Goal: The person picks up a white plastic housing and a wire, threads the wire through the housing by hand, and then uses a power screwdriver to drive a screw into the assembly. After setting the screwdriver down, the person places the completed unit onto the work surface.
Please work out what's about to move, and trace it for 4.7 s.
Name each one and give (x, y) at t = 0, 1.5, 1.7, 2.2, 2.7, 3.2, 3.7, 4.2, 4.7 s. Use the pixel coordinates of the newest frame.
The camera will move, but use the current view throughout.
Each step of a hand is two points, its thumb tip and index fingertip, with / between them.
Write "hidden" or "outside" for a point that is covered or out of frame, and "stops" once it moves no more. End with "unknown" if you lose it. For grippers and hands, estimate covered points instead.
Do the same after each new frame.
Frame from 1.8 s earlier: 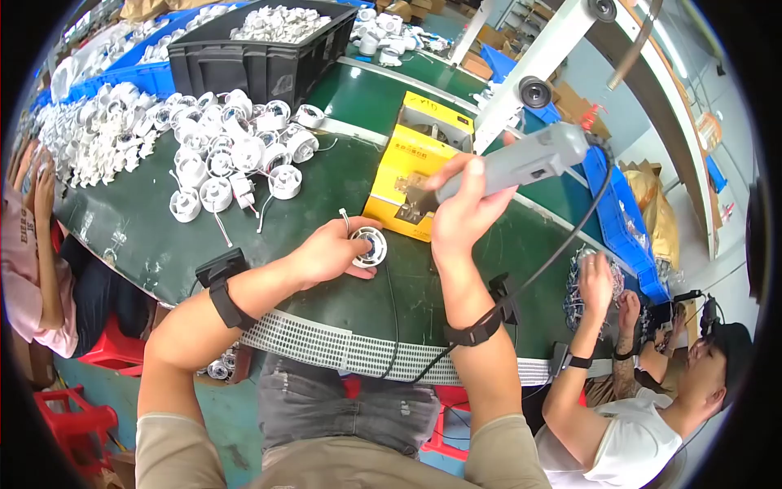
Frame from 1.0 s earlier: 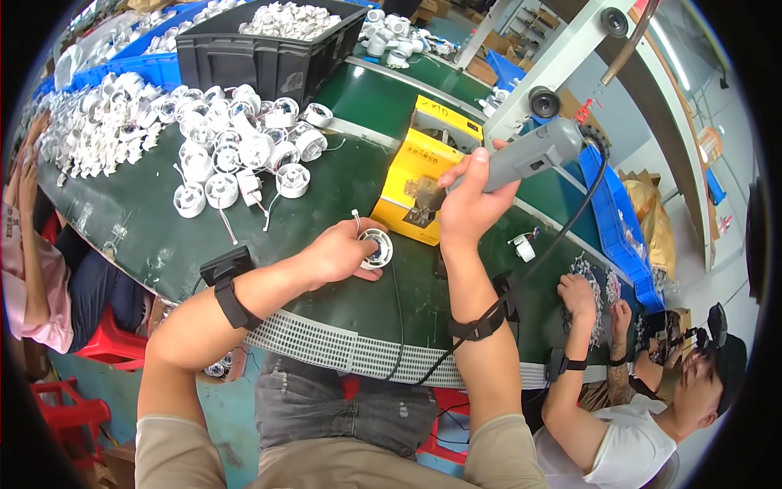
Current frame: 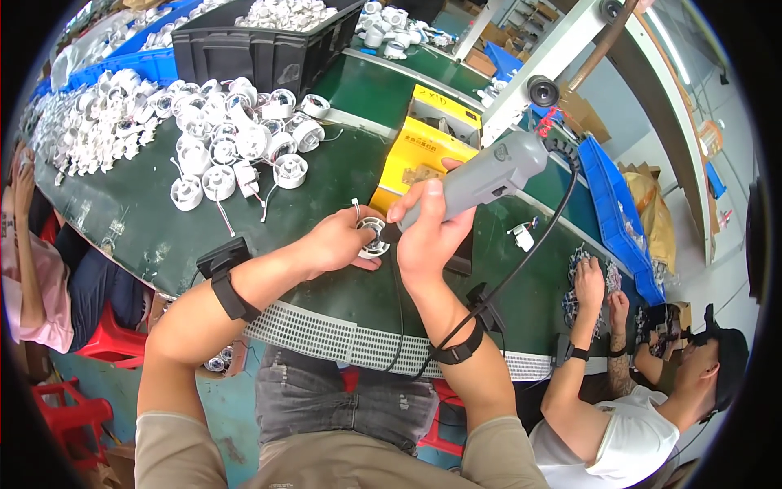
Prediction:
grey power screwdriver: (477, 183) (436, 157) stops
round white plastic housing: (523, 237) (485, 230) (425, 243) (409, 243) (388, 253) (388, 253) (395, 241) (410, 250) (425, 253)
wire with small blue circuit board: hidden (460, 226) (465, 239) (420, 251) (408, 261) (391, 260) (419, 253) (398, 252) hidden
left hand: (376, 231)/(381, 223) (388, 284)/(406, 254) (406, 260)/(418, 238) (398, 267)/(405, 225) (383, 213)/(400, 240) (380, 206)/(401, 239) (379, 206)/(402, 217) (391, 238)/(413, 229) (372, 238)/(390, 203)
right hand: (434, 180)/(444, 161) (468, 235)/(484, 211) (395, 272)/(414, 249) (428, 251)/(415, 249) (414, 266)/(417, 273) (392, 273)/(401, 275) (407, 258)/(422, 239) (406, 263)/(409, 245) (386, 255)/(416, 231)

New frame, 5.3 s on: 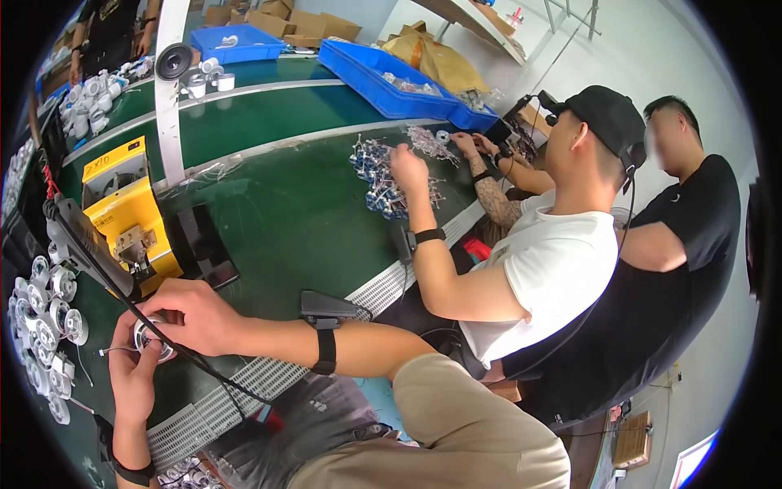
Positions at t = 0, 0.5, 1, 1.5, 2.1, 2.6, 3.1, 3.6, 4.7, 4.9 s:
grey power screwdriver: (88, 244) (88, 244) (88, 244) (88, 244) (135, 173) (116, 171) (109, 236) (104, 255) (83, 261) (83, 264)
round white plastic housing: (154, 339) (157, 341) (161, 337) (162, 336) (162, 324) (164, 325) (162, 325) (163, 326) hidden hidden
left hand: (157, 344)/(150, 310) (156, 344)/(154, 316) (162, 336)/(159, 316) (164, 333)/(161, 315) (158, 320)/(163, 303) stops
right hand: (157, 330)/(147, 311) (163, 330)/(153, 316) (166, 326)/(158, 308) (160, 291)/(162, 269) (135, 186)/(156, 132) (117, 187)/(132, 151) (120, 255)/(123, 212) (114, 279)/(116, 236) (101, 301)/(97, 243) (98, 309)/(96, 243)

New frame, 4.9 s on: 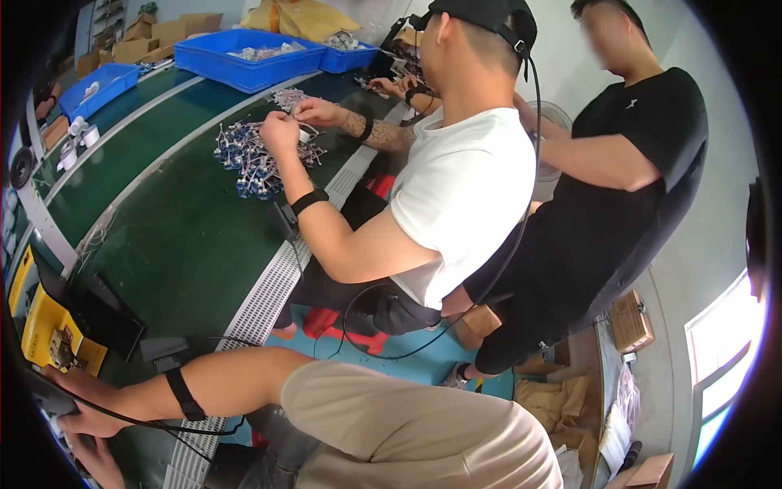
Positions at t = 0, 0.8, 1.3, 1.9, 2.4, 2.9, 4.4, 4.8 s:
grey power screwdriver: hidden hidden hidden (50, 395) hidden hidden hidden (39, 368)
right hand: (74, 421)/(44, 365) (75, 431)/(48, 380) (78, 431)/(50, 379) (75, 427)/(51, 373) (73, 424)/(49, 370) (71, 423)/(48, 368) (66, 411)/(52, 368) (69, 401)/(59, 362)

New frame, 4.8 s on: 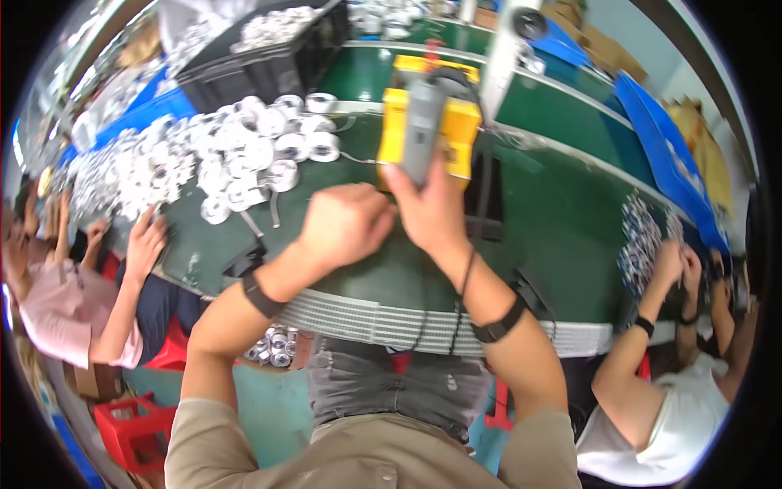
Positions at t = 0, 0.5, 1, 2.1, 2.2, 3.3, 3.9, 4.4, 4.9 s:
grey power screwdriver: (422, 128) (407, 118) stops
round white plastic housing: hidden hidden hidden hidden hidden (536, 187) (444, 214) (422, 232) (419, 233)
wire with small blue circuit board: hidden hidden hidden hidden hidden hidden hidden (444, 223) (464, 207)
left hand: (386, 214)/(372, 215) (435, 270)/(420, 267) (431, 285)/(422, 281) (409, 277)/(417, 272) (409, 276)/(417, 272) (428, 266)/(405, 262) (433, 261)/(439, 193) (435, 270)/(430, 207) (432, 263)/(440, 209)
right hand: (383, 170)/(407, 145) (418, 211)/(422, 214) (405, 227)/(410, 234) (392, 218)/(400, 229) (392, 217)/(400, 228) (517, 175)/(543, 159) (422, 207)/(439, 187) (456, 234)/(455, 215) (457, 210)/(448, 210)

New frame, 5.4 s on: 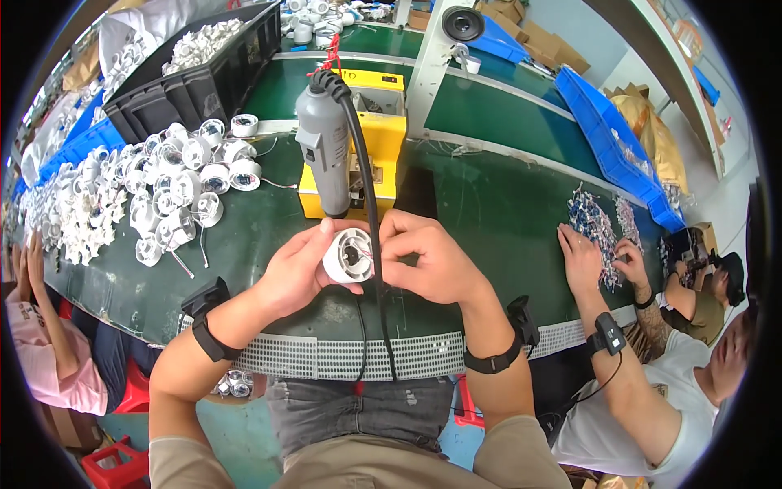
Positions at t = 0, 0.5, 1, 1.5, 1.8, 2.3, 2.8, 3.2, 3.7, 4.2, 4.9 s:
grey power screwdriver: (324, 149) (324, 149) (324, 149) (324, 149) (324, 149) (382, 123) (402, 96) (392, 93) (383, 154) (376, 158) (375, 165)
round white plastic housing: (349, 256) (349, 251) (353, 251) (355, 254) (359, 257) (352, 251) (348, 242) (347, 240) (342, 240) stops
wire with small blue circuit board: (368, 258) (402, 240) (364, 251) (353, 257) hidden hidden hidden hidden hidden hidden hidden
left hand: (326, 217)/(368, 227) (327, 234)/(354, 222) (336, 252)/(359, 212) (340, 257)/(362, 207) (362, 255)/(367, 214) (352, 247)/(360, 236) (345, 237)/(354, 225) (344, 235)/(354, 227) (341, 233)/(355, 224) (340, 233)/(355, 225) (337, 231)/(350, 221)
right hand: (379, 270)/(386, 270) (395, 252)/(398, 231) (372, 258)/(367, 232) (360, 257)/(366, 219) (370, 251)/(369, 221) (352, 161)/(385, 104) (390, 101)/(400, 77) (380, 104)/(388, 88) (368, 167)/(373, 135) (362, 171)/(367, 142) (356, 182)/(363, 144)

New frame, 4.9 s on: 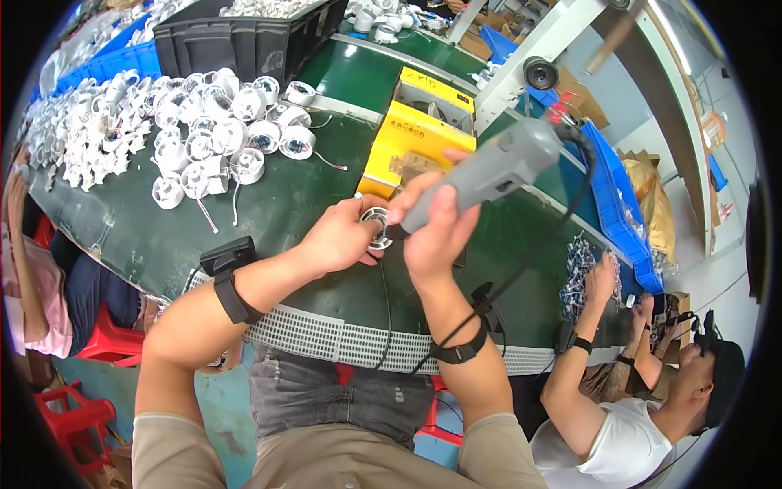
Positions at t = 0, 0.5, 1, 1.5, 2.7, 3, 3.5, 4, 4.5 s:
grey power screwdriver: (483, 177) (498, 183) (473, 175) (444, 167) (458, 172) (437, 181) (446, 175) (443, 167) (443, 165)
round white plastic housing: (376, 227) (305, 156) hidden hidden hidden hidden hidden hidden hidden
left hand: (379, 221)/(389, 215) (296, 185)/(324, 161) (311, 154)/(313, 125) (248, 147)/(254, 125) (281, 136)/(272, 112) (313, 156)/(320, 145) (333, 185)/(337, 180) (334, 196)/(338, 189) (334, 196)/(337, 190)
right hand: (446, 184)/(446, 152) (454, 196)/(464, 172) (419, 200)/(438, 178) (397, 199)/(430, 167) (409, 205)/(426, 170) (387, 219)/(400, 178) (395, 210)/(423, 170) (400, 204)/(427, 167) (400, 201)/(426, 167)

